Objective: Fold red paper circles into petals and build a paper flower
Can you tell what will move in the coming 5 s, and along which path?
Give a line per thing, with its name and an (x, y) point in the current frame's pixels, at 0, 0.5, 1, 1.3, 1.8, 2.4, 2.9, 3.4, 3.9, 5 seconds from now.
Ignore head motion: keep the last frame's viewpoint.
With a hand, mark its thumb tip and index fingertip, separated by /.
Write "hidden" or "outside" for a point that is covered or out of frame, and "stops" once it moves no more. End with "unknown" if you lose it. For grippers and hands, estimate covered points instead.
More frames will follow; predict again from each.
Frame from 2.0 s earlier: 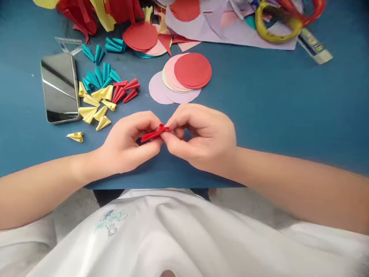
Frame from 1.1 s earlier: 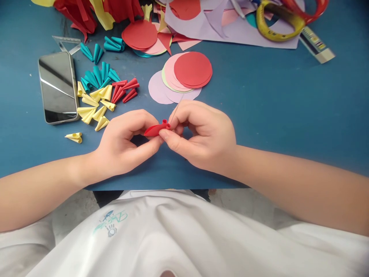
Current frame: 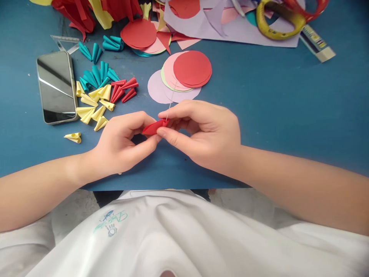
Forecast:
folded red paper petal: (156, 127) (157, 128) (155, 124) (156, 125) (155, 125) (160, 131) (156, 125) (153, 118) (155, 121) (155, 123)
thin white rolling stick: (169, 110) (169, 109) (165, 108) (168, 109) (167, 108) (177, 114) (178, 114) (226, 88) (176, 116) (173, 114)
left hand: (162, 140)/(154, 142) (173, 140)/(154, 138) (172, 137)/(153, 135) (171, 136)/(155, 134) (171, 137)/(154, 135) (175, 164)/(161, 139) (173, 143)/(151, 137) (164, 131)/(141, 130) (166, 138)/(144, 132) (174, 140)/(152, 122)
right hand: (152, 137)/(153, 128) (150, 139)/(159, 128) (152, 136)/(154, 123) (152, 132)/(155, 123) (151, 134)/(156, 126) (145, 157)/(167, 135) (167, 125)/(163, 128) (204, 79)/(199, 109) (151, 133)/(165, 132) (146, 129)/(166, 120)

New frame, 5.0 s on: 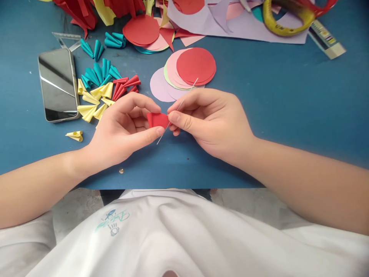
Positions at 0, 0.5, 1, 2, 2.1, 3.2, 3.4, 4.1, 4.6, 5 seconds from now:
left hand: (177, 138)/(154, 120) (176, 142)/(158, 115) (179, 138)/(150, 115) (177, 140)/(152, 118) (174, 140)/(152, 115) (181, 147)/(155, 121) (181, 147)/(158, 122) (179, 145)/(153, 126) (179, 146)/(157, 126) (185, 148)/(156, 128)
right hand: (149, 127)/(170, 118) (152, 123)/(177, 117) (154, 121)/(173, 117) (148, 139)/(169, 121) (148, 144)/(165, 127) (146, 142)/(167, 132) (144, 140)/(166, 132) (144, 137)/(167, 133) stops

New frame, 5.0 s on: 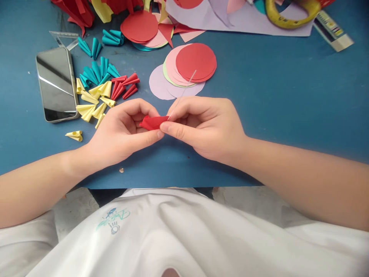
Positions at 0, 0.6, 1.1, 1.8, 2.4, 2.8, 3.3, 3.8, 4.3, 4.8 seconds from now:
thin white rolling stick: (176, 105) (175, 107) (174, 108) (176, 104) (178, 104) (177, 101) (175, 99) (179, 98) (178, 102) (182, 102)
left hand: (185, 147)/(155, 126) (179, 136)/(154, 121) (174, 135)/(155, 117) (177, 130)/(157, 131) (177, 128)/(158, 131) (186, 136)/(158, 133) (179, 133)/(153, 137) (174, 131)/(158, 129) (169, 128)/(154, 131) (170, 128)/(155, 131)
right hand: (144, 135)/(168, 133) (146, 133)/(166, 131) (147, 129)/(163, 130) (145, 131)/(161, 129) (149, 126)/(162, 128) (149, 124)/(162, 129) (146, 129)/(159, 125) (147, 123)/(160, 123) (149, 127)/(161, 128) (145, 132)/(166, 130)

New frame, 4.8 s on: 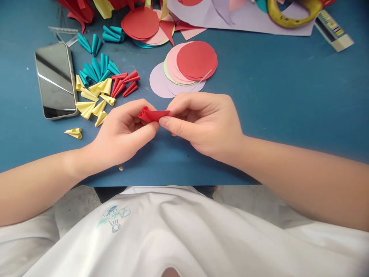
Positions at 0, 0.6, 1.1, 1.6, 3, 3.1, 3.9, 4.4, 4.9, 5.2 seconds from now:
folded red paper petal: (153, 115) (155, 120) (155, 115) (155, 116) (155, 118) (154, 117) (154, 116) (156, 123) (154, 120) (152, 117)
thin white rolling stick: (183, 99) (187, 103) (183, 96) (185, 97) (188, 103) (189, 104) (186, 106) (187, 108) (181, 109) (175, 108)
left hand: (171, 126)/(155, 129) (178, 134)/(158, 132) (175, 126)/(157, 127) (180, 126)/(156, 130) (183, 131)/(161, 133) (179, 125)/(158, 132) (176, 129)/(154, 132) (191, 141)/(148, 138) (178, 128)/(157, 132) (169, 124)/(152, 130)
right hand: (145, 129)/(166, 128) (147, 138)/(167, 132) (147, 119)/(168, 127) (157, 121)/(166, 126) (148, 129)/(166, 128) (147, 131)/(166, 130) (151, 126)/(164, 128) (147, 135)/(174, 128) (147, 135)/(165, 125) (145, 135)/(166, 94)

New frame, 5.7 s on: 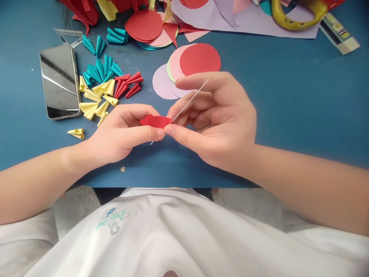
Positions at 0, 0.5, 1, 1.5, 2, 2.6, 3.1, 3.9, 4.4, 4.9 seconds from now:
thin white rolling stick: (179, 113) (183, 109) (183, 108) (188, 108) (183, 113) (179, 107) (181, 108) (186, 108) (187, 104) (182, 108)
left hand: (176, 134)/(157, 135) (179, 129)/(159, 135) (180, 129)/(160, 136) (178, 129)/(159, 135) (169, 131)/(160, 132) (171, 127)/(155, 133) (167, 128)/(159, 134) (181, 136)/(155, 135) stops
right hand: (146, 140)/(171, 88) (149, 130)/(169, 94) (152, 128)/(165, 103) (160, 128)/(172, 107) (155, 129)/(172, 115) (151, 133)/(164, 130) (147, 134)/(168, 130) (163, 131)/(166, 136) (158, 129)/(169, 129) (153, 132)/(168, 133)

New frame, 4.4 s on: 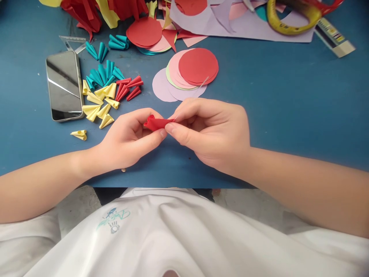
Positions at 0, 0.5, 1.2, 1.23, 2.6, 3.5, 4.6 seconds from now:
thin white rolling stick: (186, 106) (180, 110) (181, 106) (180, 106) hidden (180, 113) (181, 119)
left hand: (183, 137)/(158, 137) (182, 137)/(160, 137) (180, 131)/(157, 137) (180, 132)/(157, 137) (171, 135)/(156, 138) (167, 140)/(156, 138) (169, 140)/(157, 141)
right hand: (158, 130)/(168, 130) (153, 134)/(168, 134) (153, 136)/(159, 132) (153, 136)/(159, 132) (153, 134)/(162, 136) (151, 143)/(162, 138) (159, 137)/(170, 142)

